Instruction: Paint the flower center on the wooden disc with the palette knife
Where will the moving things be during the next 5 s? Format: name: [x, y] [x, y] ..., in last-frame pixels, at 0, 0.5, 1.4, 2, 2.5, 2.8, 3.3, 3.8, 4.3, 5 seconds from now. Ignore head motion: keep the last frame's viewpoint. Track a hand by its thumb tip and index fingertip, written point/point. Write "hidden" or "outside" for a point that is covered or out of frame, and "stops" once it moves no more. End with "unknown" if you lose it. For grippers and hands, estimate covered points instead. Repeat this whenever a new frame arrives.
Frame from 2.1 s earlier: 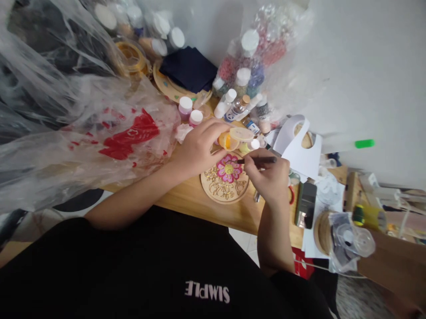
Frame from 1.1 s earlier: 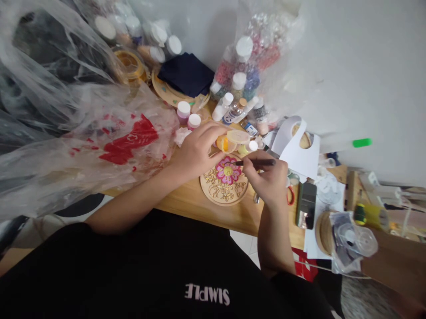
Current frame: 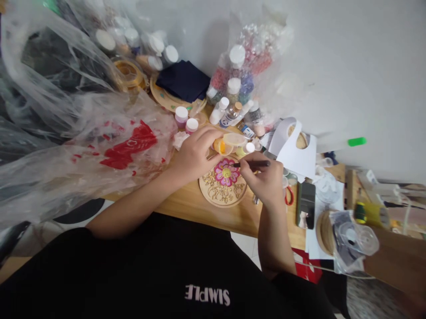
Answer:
dark-handled palette knife: [249, 164] [276, 166] [289, 188] [256, 171] [262, 185] [253, 186] [252, 184] [252, 184] [256, 187] [257, 172]
left hand: [223, 149]/[226, 140] [223, 148]/[223, 138] [215, 150]/[223, 142] [214, 149]/[222, 141] [212, 148]/[220, 140] [212, 149]/[220, 141] [212, 149]/[220, 141] [211, 149]/[220, 141] [212, 150]/[220, 141] [218, 153]/[224, 145]
right hand: [242, 163]/[240, 168] [267, 162]/[263, 166] [293, 181]/[284, 183] [253, 165]/[250, 165] [259, 178]/[255, 179] [249, 179]/[245, 181] [249, 179]/[244, 181] [250, 178]/[245, 180] [255, 180]/[250, 183] [252, 167]/[249, 167]

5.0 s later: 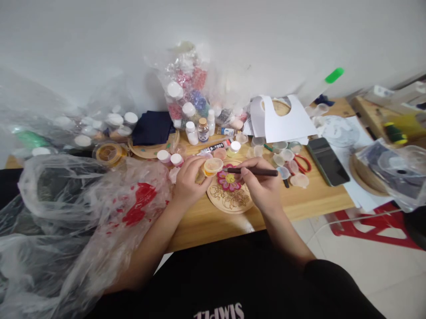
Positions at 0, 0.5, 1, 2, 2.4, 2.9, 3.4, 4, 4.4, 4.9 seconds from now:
right hand: [241, 168]/[239, 170] [246, 165]/[245, 168] [242, 166]/[241, 171] [238, 169]/[236, 174] [239, 170]/[237, 175] [237, 171]/[236, 175] [237, 171]/[236, 176] [240, 170]/[239, 175] [241, 163]/[241, 170] [250, 163]/[251, 168]

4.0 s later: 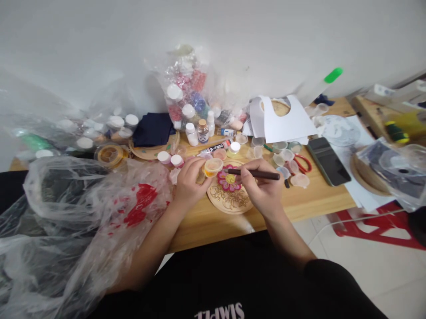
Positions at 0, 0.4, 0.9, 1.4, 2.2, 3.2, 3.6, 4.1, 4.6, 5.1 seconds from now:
dark-handled palette knife: [248, 173] [248, 169] [254, 168] [268, 175] [270, 174] [264, 174] stops
right hand: [239, 171]/[238, 175] [241, 164]/[241, 170] [250, 164]/[250, 169] [264, 169]/[264, 174] [265, 169]/[265, 173] [260, 171]/[259, 173] stops

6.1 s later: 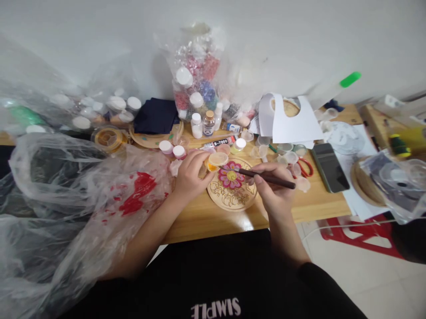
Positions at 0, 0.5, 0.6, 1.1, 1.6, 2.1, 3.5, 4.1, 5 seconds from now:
dark-handled palette knife: [261, 176] [254, 188] [256, 189] [278, 184] [263, 177] [266, 174] stops
right hand: [253, 176]/[254, 172] [250, 192]/[240, 189] [252, 192]/[242, 190] [270, 180]/[268, 180] [257, 171]/[254, 176] [262, 169]/[259, 174] stops

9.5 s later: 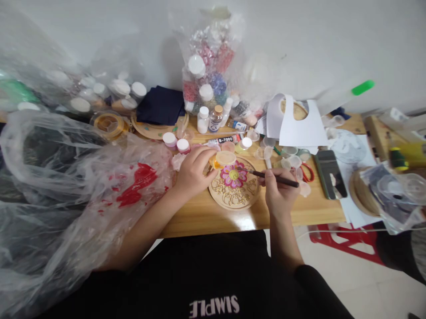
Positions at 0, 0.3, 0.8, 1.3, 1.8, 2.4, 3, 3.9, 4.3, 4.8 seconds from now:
dark-handled palette knife: [270, 177] [270, 177] [269, 175] [270, 176] [293, 173] [273, 179] [259, 175] [260, 167] [275, 178] [265, 178]
right hand: [265, 170]/[263, 176] [265, 170]/[263, 175] [265, 169]/[262, 175] [265, 170]/[262, 175] [300, 166]/[296, 174] [268, 172]/[265, 174] [251, 172]/[247, 172] [260, 160]/[255, 169] [274, 171]/[271, 178] [262, 170]/[260, 178]

